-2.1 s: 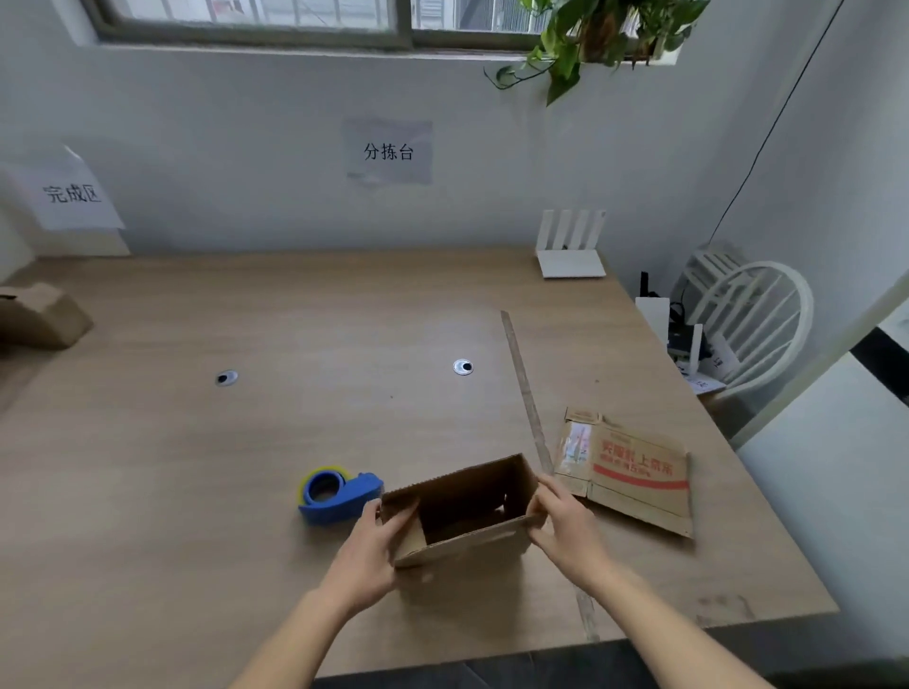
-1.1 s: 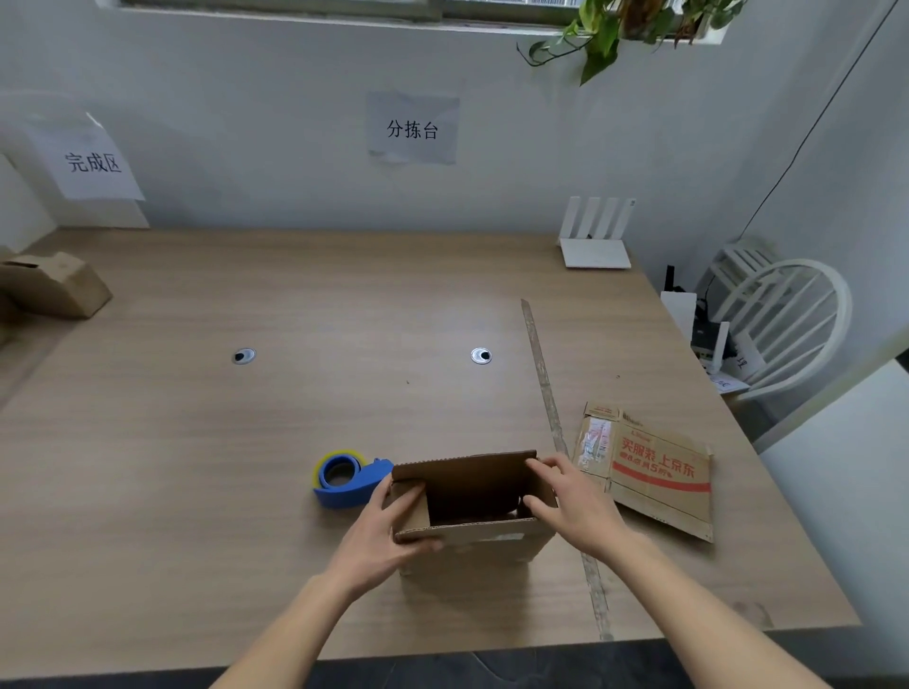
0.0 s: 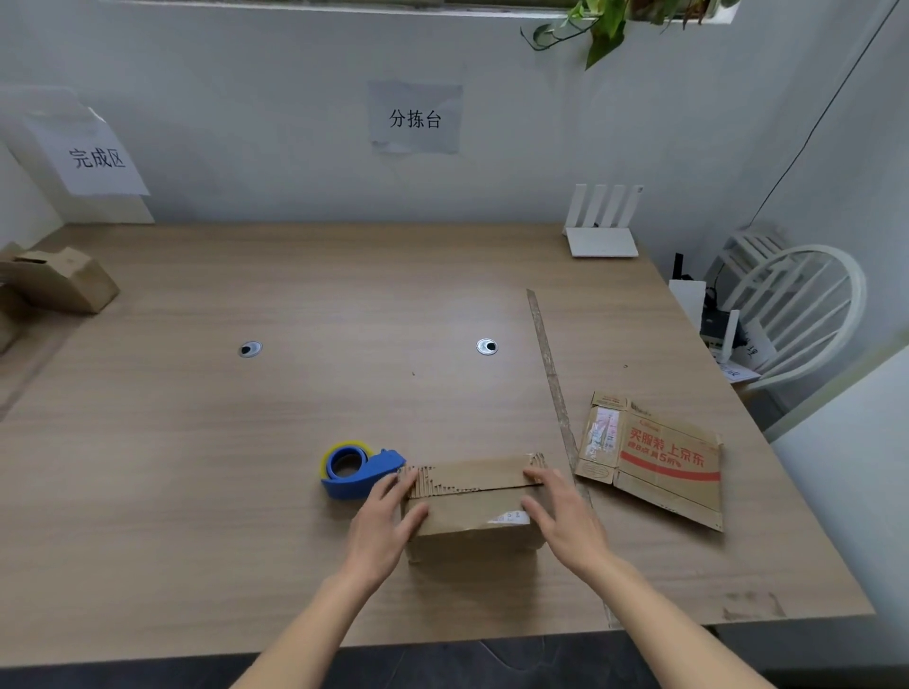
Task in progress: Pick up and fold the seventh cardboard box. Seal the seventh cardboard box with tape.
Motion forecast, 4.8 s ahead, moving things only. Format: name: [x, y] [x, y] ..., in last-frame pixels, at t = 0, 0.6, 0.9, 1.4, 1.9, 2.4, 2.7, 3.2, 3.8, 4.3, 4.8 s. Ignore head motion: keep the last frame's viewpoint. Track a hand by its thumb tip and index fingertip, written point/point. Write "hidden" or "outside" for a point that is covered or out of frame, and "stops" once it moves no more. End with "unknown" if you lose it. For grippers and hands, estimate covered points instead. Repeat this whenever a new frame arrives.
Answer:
plain brown cardboard box with white label: [473, 506] [477, 488] [471, 486] [464, 473] [454, 486] [442, 507] [452, 504] [468, 508] stops
blue tape dispenser with yellowish roll: [359, 472] [359, 472] [359, 472] [358, 464] [373, 429] [396, 485] [403, 495] [411, 494] [413, 495] [428, 493] [435, 494]
left hand: [424, 504]/[413, 466] [438, 494]/[425, 460] [403, 465]/[398, 449] [383, 475]/[372, 446] [380, 421]/[372, 398] [418, 471]/[419, 462] [425, 489]/[430, 474] [435, 482]/[435, 457] [432, 488]/[435, 458] [457, 481]/[440, 462] [462, 483]/[447, 459]
right hand: [522, 500]/[526, 469] [518, 491]/[528, 461] [510, 487]/[522, 458] [505, 483]/[517, 457] [490, 509]/[503, 487] [456, 514]/[469, 485] [466, 507]/[460, 486] [456, 484]/[435, 484] [444, 490]/[440, 491] [506, 496]/[504, 500] [486, 500]/[498, 496]

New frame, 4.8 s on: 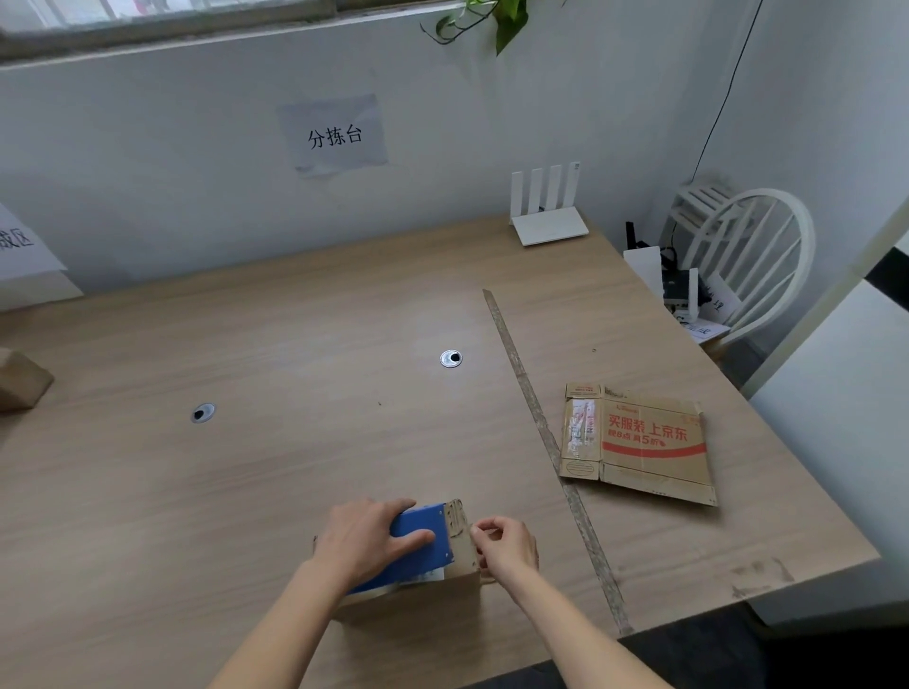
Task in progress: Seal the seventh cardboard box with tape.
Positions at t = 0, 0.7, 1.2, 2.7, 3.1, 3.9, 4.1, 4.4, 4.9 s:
plain brown cardboard box with white label: [432, 571] [406, 568] [363, 576] [356, 574] [360, 576] [382, 572] [394, 574] [401, 528] [401, 503]
blue tape dispenser with yellowish roll: [403, 547] [366, 557] [254, 611] [259, 611] [247, 601] [257, 620] stops
left hand: [431, 527]/[415, 500] [394, 533]/[382, 508] [281, 582]/[272, 566] [271, 588]/[244, 590] [264, 603]/[250, 558] [330, 551]/[328, 542] [352, 525]/[340, 503] [390, 531]/[374, 494] [410, 544]/[394, 501]
right hand: [468, 531]/[481, 521] [444, 525]/[459, 510] [442, 526]/[452, 508] [437, 529]/[449, 511] [439, 528]/[450, 513] [449, 550]/[454, 498] [435, 626]/[424, 550] [418, 582]/[431, 515] [423, 543]/[419, 497]

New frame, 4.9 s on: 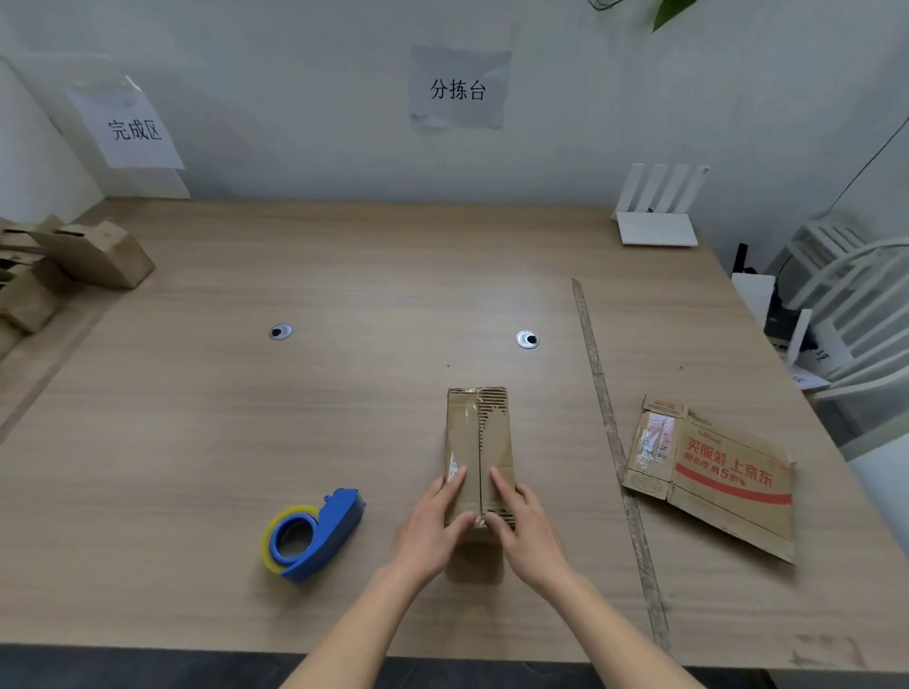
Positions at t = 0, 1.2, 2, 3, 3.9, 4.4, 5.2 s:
plain brown cardboard box with white label: [479, 466] [477, 463] [477, 463] [476, 453] [456, 444] [485, 469] [485, 452]
blue tape dispenser with yellowish roll: [313, 536] [340, 457] [364, 512] [401, 507] [371, 490] [329, 488] [327, 491]
left hand: [474, 509]/[464, 463] [351, 482]/[365, 419] [390, 488]/[389, 468] [422, 488]/[414, 472] [394, 488]/[393, 463] [385, 492]/[374, 454] [470, 500]/[482, 450]
right hand: [486, 512]/[490, 466] [409, 445]/[401, 434] [552, 508]/[553, 513] [509, 479]/[531, 452] [434, 510]/[502, 448] [562, 510]/[524, 438] [487, 489]/[505, 440]

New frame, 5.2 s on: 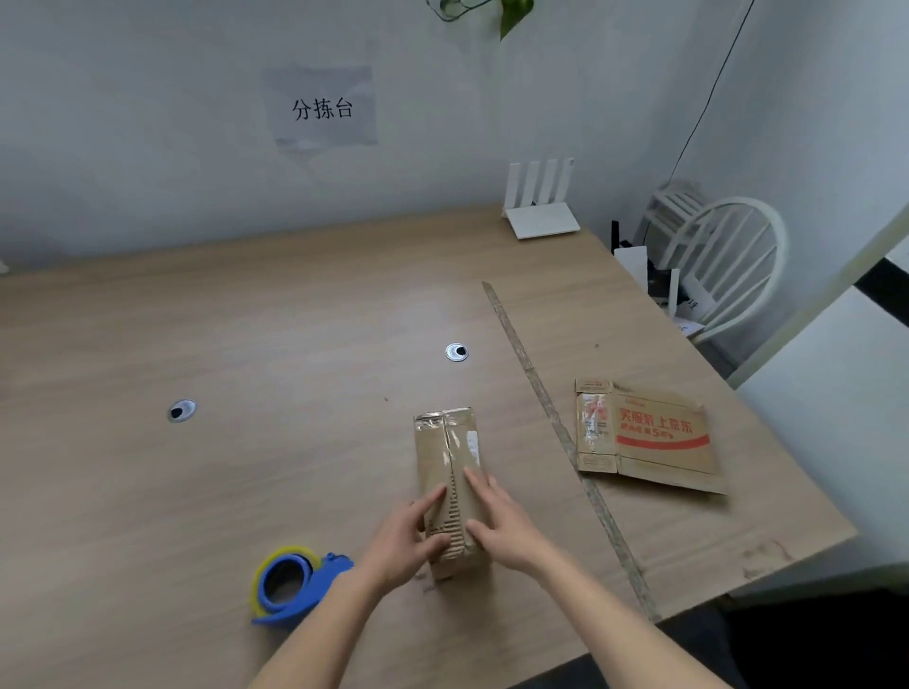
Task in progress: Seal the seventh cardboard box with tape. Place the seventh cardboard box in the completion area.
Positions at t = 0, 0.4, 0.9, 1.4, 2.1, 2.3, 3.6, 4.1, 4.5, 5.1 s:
plain brown cardboard box with white label: [452, 486] [443, 488] [439, 487] [446, 488] [446, 488] [446, 488] [438, 482] [445, 478] [434, 478] [443, 462]
blue tape dispenser with yellowish roll: [295, 587] [295, 587] [302, 582] [304, 548] [343, 557] [356, 565] [357, 577] [379, 559] [340, 554] [319, 559]
left hand: [450, 539]/[449, 484] [437, 516]/[426, 475] [353, 578]/[320, 540] [334, 552]/[318, 499] [374, 527]/[370, 500] [389, 532]/[382, 517] [382, 544]/[376, 520] [404, 539]/[382, 532] [375, 558]/[357, 520] [433, 488]/[396, 445]
right hand: [463, 522]/[467, 467] [467, 513]/[461, 466] [453, 519]/[456, 470] [355, 514]/[351, 485] [514, 511]/[513, 519] [516, 512]/[517, 519] [427, 525]/[480, 472] [428, 548]/[491, 473] [421, 531]/[479, 467] [457, 484]/[460, 441]

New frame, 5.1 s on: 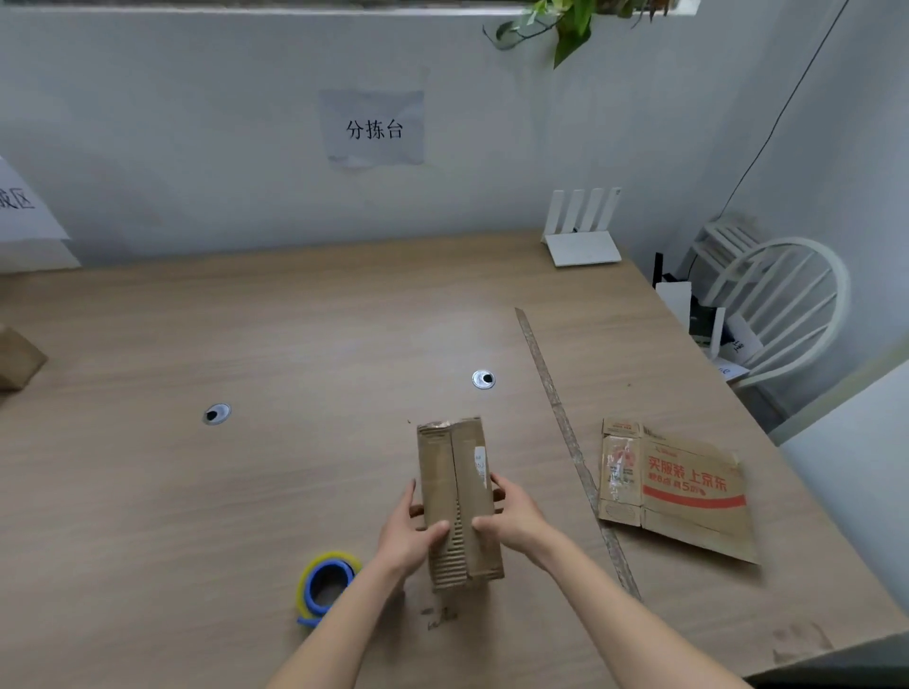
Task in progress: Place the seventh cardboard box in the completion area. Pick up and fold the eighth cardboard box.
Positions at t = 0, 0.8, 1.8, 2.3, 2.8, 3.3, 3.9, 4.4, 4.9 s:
plain brown cardboard box with white label: [459, 500] [457, 239] outside outside outside outside outside outside outside
left hand: [447, 526]/[414, 476] [435, 253]/[382, 245] outside outside outside outside outside outside outside
right hand: [471, 526]/[478, 480] [531, 231]/[508, 263] [155, 394]/[122, 260] outside outside outside outside outside outside

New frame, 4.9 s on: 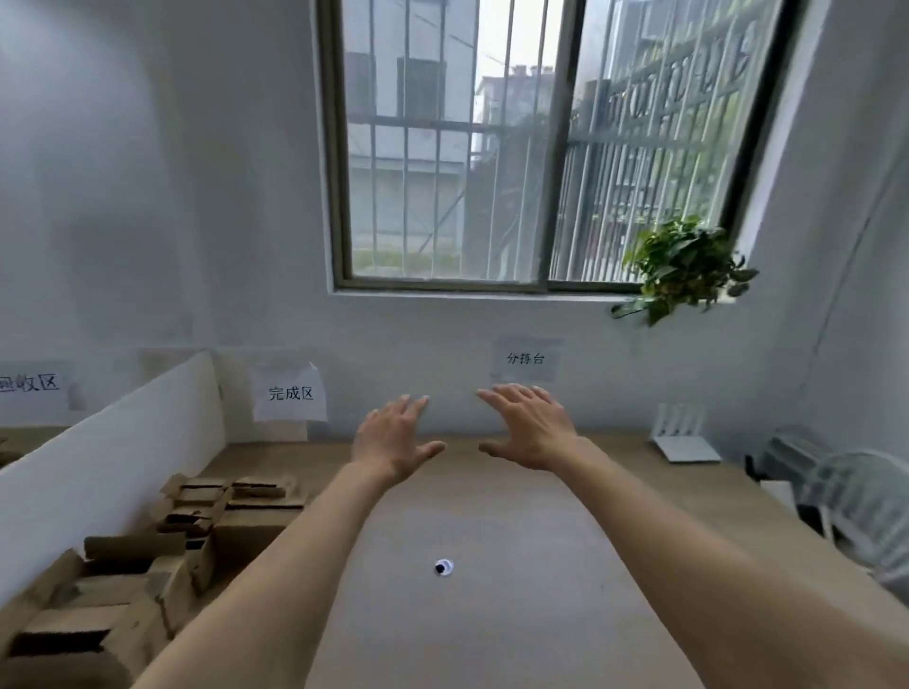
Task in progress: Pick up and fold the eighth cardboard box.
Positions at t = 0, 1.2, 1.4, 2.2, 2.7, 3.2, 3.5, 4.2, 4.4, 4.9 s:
cardboard box with red print: hidden outside outside [893, 655] [882, 664] [892, 644] [865, 649] [811, 682] [807, 680] [803, 677]
left hand: [444, 442]/[423, 392] outside outside [875, 644]/[822, 612] [876, 648]/[801, 607] [880, 634]/[799, 571] [850, 656]/[793, 578] [772, 649]/[709, 627] [746, 639]/[712, 630] [762, 668]/[749, 658]
right hand: [478, 444]/[479, 384] outside outside outside [902, 648]/outside [898, 621]/[896, 585] [893, 646]/[903, 636] outside outside [844, 672]/[818, 634]

